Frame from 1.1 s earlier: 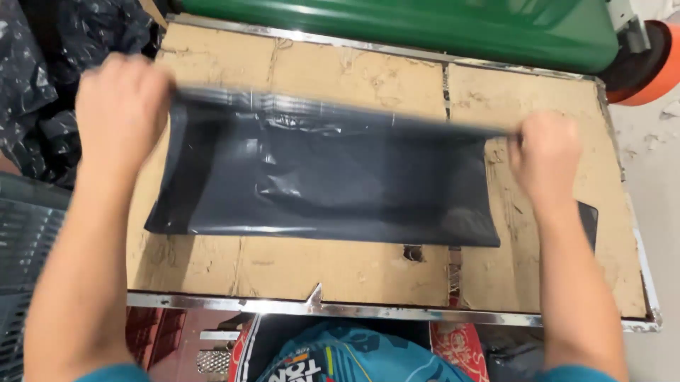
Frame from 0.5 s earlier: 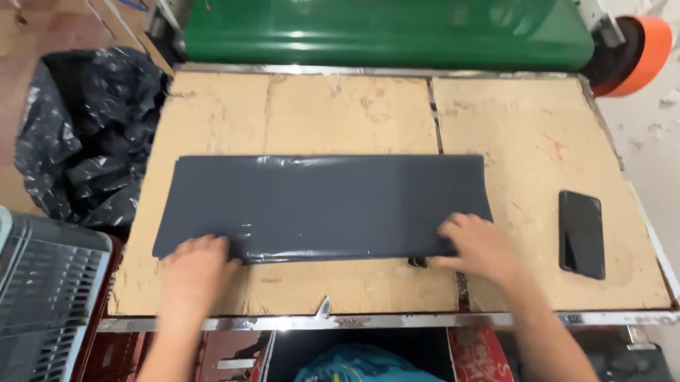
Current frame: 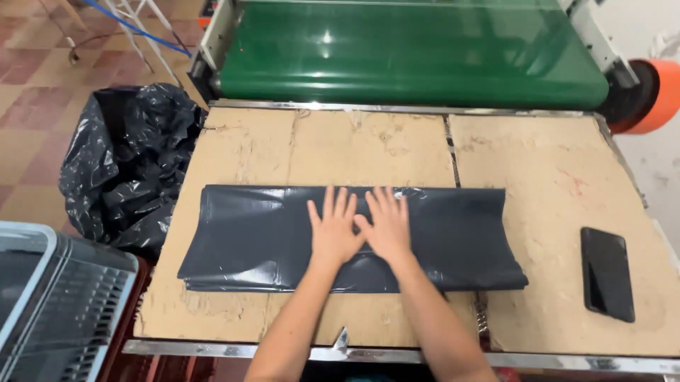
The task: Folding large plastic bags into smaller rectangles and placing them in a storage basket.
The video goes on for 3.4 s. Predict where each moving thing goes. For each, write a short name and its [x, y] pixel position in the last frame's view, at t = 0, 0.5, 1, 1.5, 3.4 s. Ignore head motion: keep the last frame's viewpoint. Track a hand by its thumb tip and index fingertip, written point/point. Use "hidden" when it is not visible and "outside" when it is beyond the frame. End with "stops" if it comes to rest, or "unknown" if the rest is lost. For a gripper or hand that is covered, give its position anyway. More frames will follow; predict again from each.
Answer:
black plastic bag stack: [351, 240] [349, 237] [349, 268] [400, 250] outside
left hand: [364, 227]/[353, 198] [249, 260]/[225, 228] [278, 364]/[261, 349] [317, 245]/[316, 254] outside
right hand: [357, 217]/[367, 194] [471, 202]/[500, 187] [311, 342]/[314, 309] [405, 317]/[404, 301] unknown

